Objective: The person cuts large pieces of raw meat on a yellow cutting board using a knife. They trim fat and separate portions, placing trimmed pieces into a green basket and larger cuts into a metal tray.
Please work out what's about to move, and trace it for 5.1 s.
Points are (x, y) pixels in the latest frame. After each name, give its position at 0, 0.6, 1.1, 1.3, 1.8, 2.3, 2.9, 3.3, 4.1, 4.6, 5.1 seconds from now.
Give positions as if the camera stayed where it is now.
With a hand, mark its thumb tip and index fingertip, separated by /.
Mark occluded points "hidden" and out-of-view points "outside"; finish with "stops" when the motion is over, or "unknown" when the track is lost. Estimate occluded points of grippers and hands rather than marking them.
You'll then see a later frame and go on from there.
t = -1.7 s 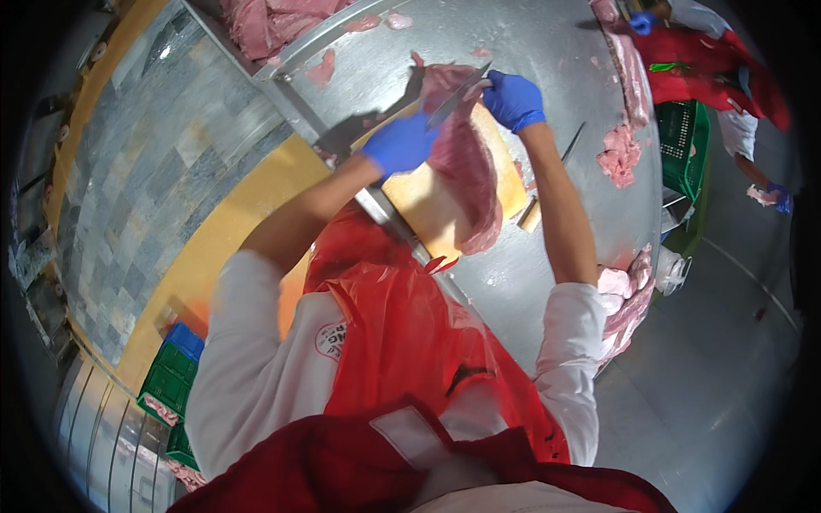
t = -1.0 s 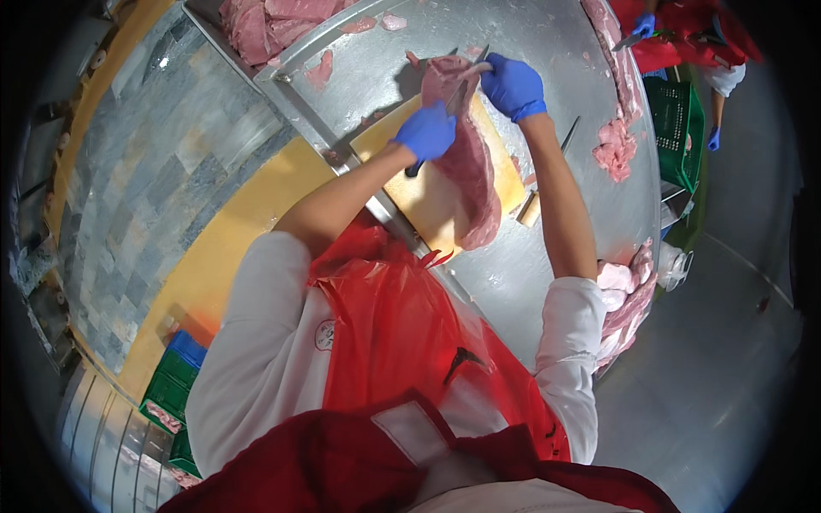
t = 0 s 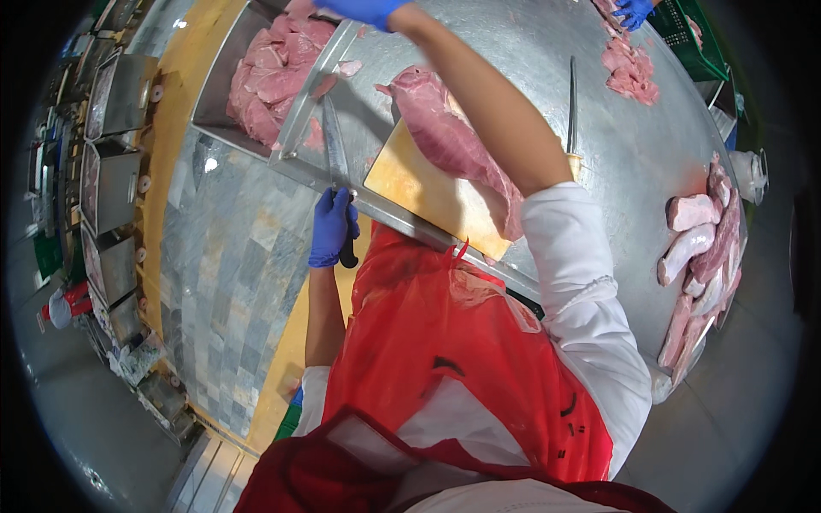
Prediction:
black-handled butcher knife: (339, 173) (401, 90) (405, 100) (405, 113) (398, 134) (398, 115) (415, 105) (404, 110) (426, 141) (449, 137) (468, 159)
trimmed pink pork loin: (449, 139) (447, 136) (447, 142) (442, 142) (450, 144) (460, 150) (461, 152) (458, 154) (468, 157) (462, 159) (458, 144)
pink meat trimmings: (303, 8) (470, 65) stops
thin strip of pink meat: hidden hidden hidden hidden hidden hidden hidden hidden (469, 118) (479, 147) (486, 131)
left hand: (344, 189)/(351, 197) (392, 109)/(391, 116) (394, 116)/(386, 120) (402, 121)/(394, 128) (403, 143)/(391, 147) (393, 129)/(382, 133) (417, 117)/(405, 118) (405, 121)/(392, 127) (433, 153)/(426, 162) (448, 150)/(438, 158) (461, 180)/(454, 185)
right hand: outside (440, 95)/(454, 98) (437, 102)/(447, 101) (436, 101)/(449, 102) (453, 100)/(454, 102) (458, 112)/(462, 114) (457, 119)/(469, 118) (447, 117)/(450, 113) (471, 104)/(470, 106) (475, 84)/(469, 91) (485, 71)/(475, 54)

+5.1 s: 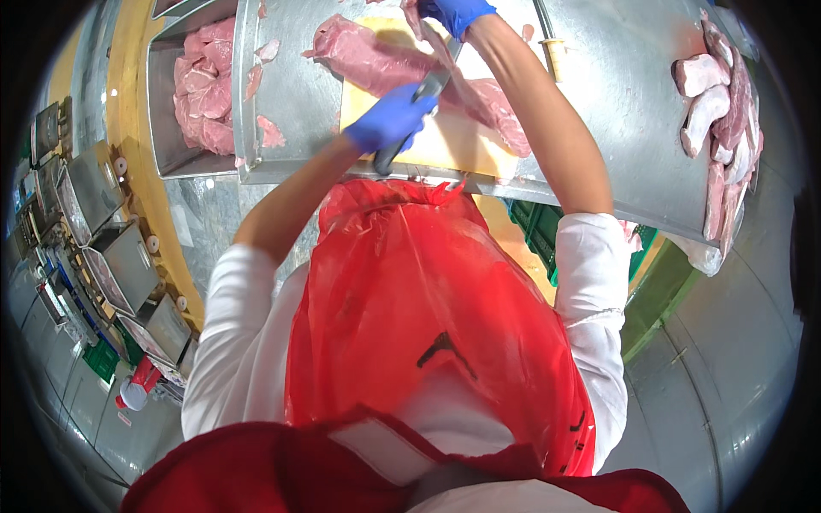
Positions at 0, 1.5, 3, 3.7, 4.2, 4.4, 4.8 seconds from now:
black-handled butcher knife: (430, 87) (271, 175) (331, 216) (294, 214) (264, 207) (258, 223) (251, 206)
trimmed pink pork loin: (413, 74) (440, 54) (383, 66) (369, 36) (207, 102) stops
cut half of pink pork loin: hidden hidden (537, 65) (198, 165) hidden hidden hidden
left hand: (431, 113)/(427, 120) (284, 185)/(290, 183) (341, 237)/(333, 237) (307, 229)/(308, 230) (278, 224)/(283, 226) (273, 234)/(279, 237) (269, 224)/(274, 224)
right hand: outside (502, 51)/(501, 37) (526, 75)/(508, 56) (395, 70)/(398, 36) (324, 13)/outside outside outside

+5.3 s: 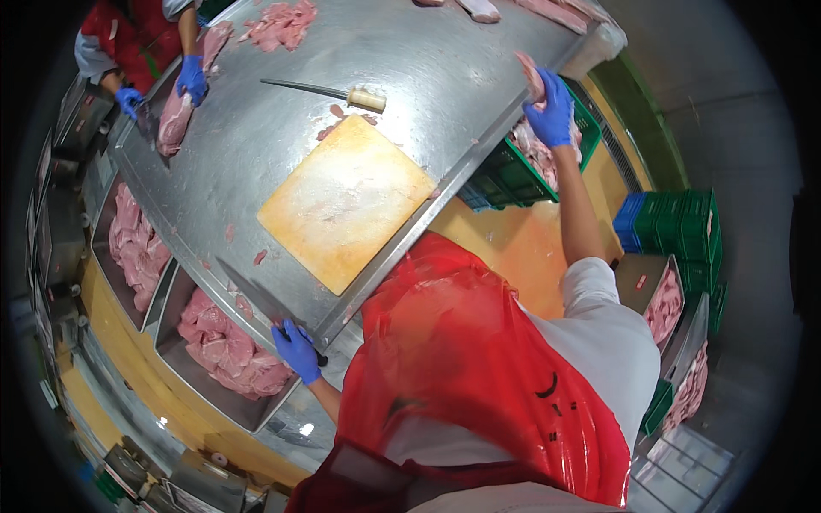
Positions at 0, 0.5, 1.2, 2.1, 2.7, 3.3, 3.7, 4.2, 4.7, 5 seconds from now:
black-handled butcher knife: (267, 312) (322, 172) (252, 275) (306, 198) (250, 195) (270, 216) (282, 330) (346, 317) (382, 338) (377, 333)
honing steel with cream handle: (348, 96) (344, 97) (433, 100) (392, 196) (432, 123) (431, 113) (444, 110) (389, 15) stops
left hand: (288, 321)/(290, 321) (339, 193)/(318, 179) (276, 248)/(281, 255) (304, 230)/(298, 233) (288, 195)/(283, 195) (311, 218)/(304, 216) (295, 316)/(301, 337) (373, 315)/(378, 331) (404, 329)/(407, 342) (397, 323)/(403, 334)
right hand: (530, 109)/(539, 80) (361, 122)/(364, 105) (446, 143)/(433, 140) (423, 229)/(413, 224) (461, 151)/(454, 149) (460, 128)/(456, 128) (461, 126)/(458, 129) outside outside outside

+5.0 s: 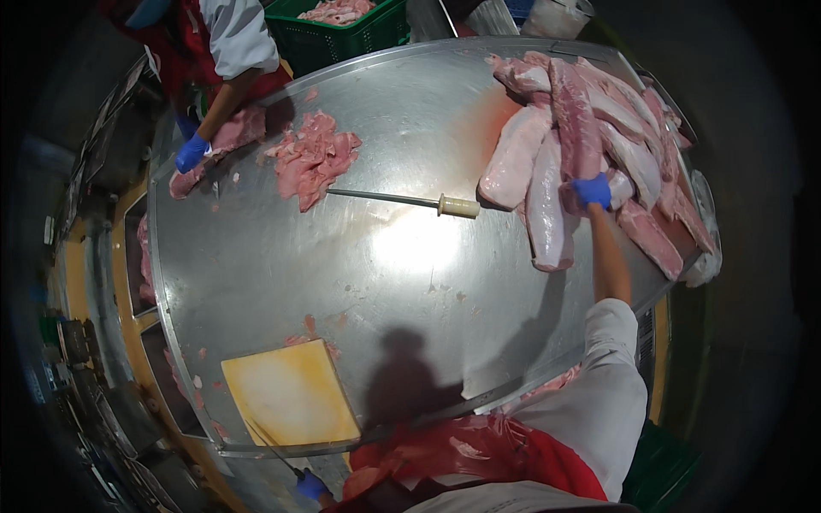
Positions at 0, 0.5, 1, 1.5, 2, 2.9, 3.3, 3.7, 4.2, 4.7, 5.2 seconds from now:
black-handled butcher knife: (287, 464) (279, 463) (284, 470) (295, 479) (288, 485) (255, 457) (244, 445) (240, 422) (245, 429) stops
long pork loin with fat cap: (577, 122) (532, 222) (511, 206) (428, 288) (402, 329) (288, 383) (293, 389) (294, 383) stops
left hand: (305, 468)/(306, 475) (295, 462)/(300, 468) (299, 465)/(305, 471) (303, 472)/(311, 475) (296, 477)/(306, 485) (271, 459)/(279, 465) (254, 456)/(250, 450) (243, 433)/(244, 427) (250, 440)/(249, 435) (260, 438)/(264, 433) (256, 439)/(259, 434)
right hand: (570, 182)/(596, 178) (495, 291)/(502, 270) (470, 241)/(518, 226) (395, 339)/(399, 333) (446, 366)/(447, 328) (298, 406)/(265, 371) (289, 417)/(256, 387) (295, 461)/(290, 454) (281, 422)/(266, 407) (274, 417)/(249, 396) (264, 416)/(242, 399)

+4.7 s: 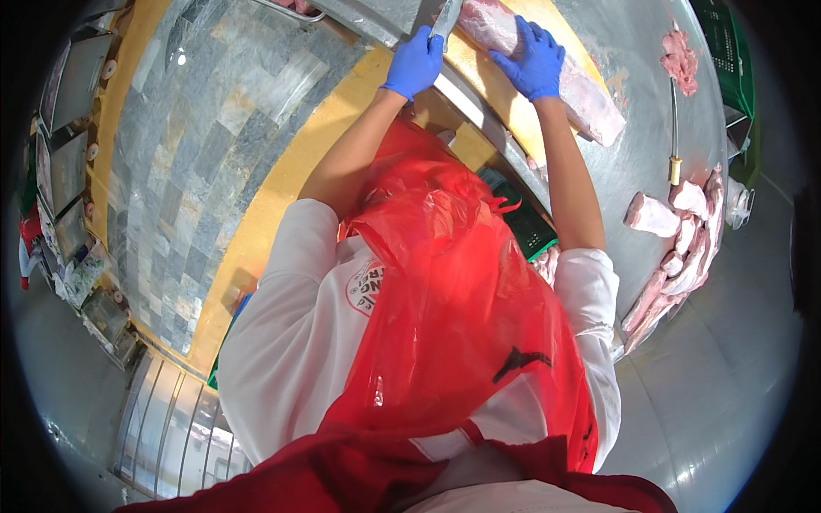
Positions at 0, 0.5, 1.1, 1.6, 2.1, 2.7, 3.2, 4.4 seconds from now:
black-handled butcher knife: (444, 23) (441, 17) (453, 26) (431, 51) (445, 27) (371, 40) (464, 19) (482, 78)
left hand: (439, 39)/(431, 40) (435, 34)/(427, 34) (456, 37)/(447, 47) (427, 63)/(422, 65) (446, 41)/(438, 38) (367, 60)/(367, 69) (454, 34)/(446, 37) (482, 87)/(473, 85)
right hand: (493, 52)/(518, 18) (486, 39)/(497, 4) (484, 40)/(498, 5) (477, 39)/(488, 2) (477, 38)/(493, 1) (473, 30)/(479, 20) (483, 36)/(493, 41) (530, 48)/(526, 48)

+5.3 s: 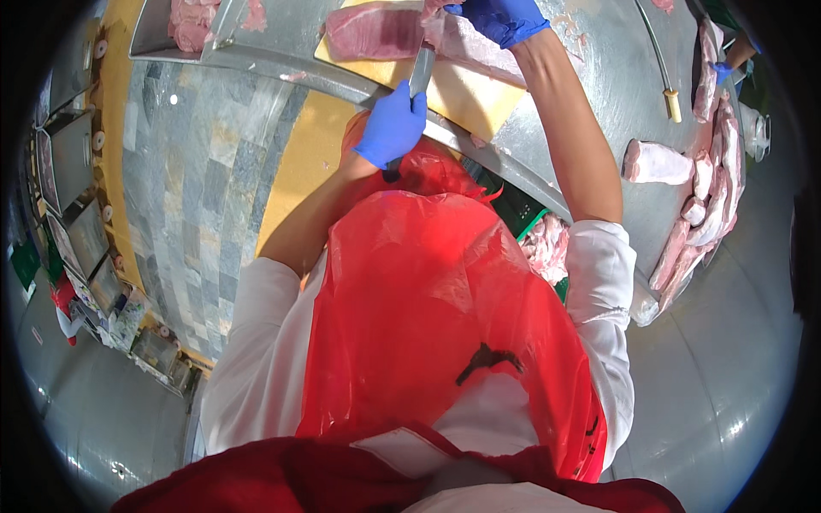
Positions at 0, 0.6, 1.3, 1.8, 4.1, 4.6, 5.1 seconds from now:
black-handled butcher knife: (421, 72) (435, 62) (472, 85) (497, 78) (565, 167) (498, 76) (505, 66)
long pork loin with fat cap: (446, 38) (452, 42) (481, 54) (494, 71) (540, 87) (540, 87) (533, 82)
long strip of pork fat: (437, 19) (481, 37) (518, 56) (543, 79) (702, 249) (571, 266) (571, 266)
left hand: (425, 78)/(419, 75) (444, 75)/(440, 75) (475, 97)/(473, 92) (504, 108)/(497, 101) (568, 181)/(555, 172) (488, 98)/(478, 99) (497, 77)/(482, 76)
right hand: outside outside outside outside/(589, 4) (762, 327)/(763, 314) (524, 315)/(523, 312) (548, 109)/(567, 96)

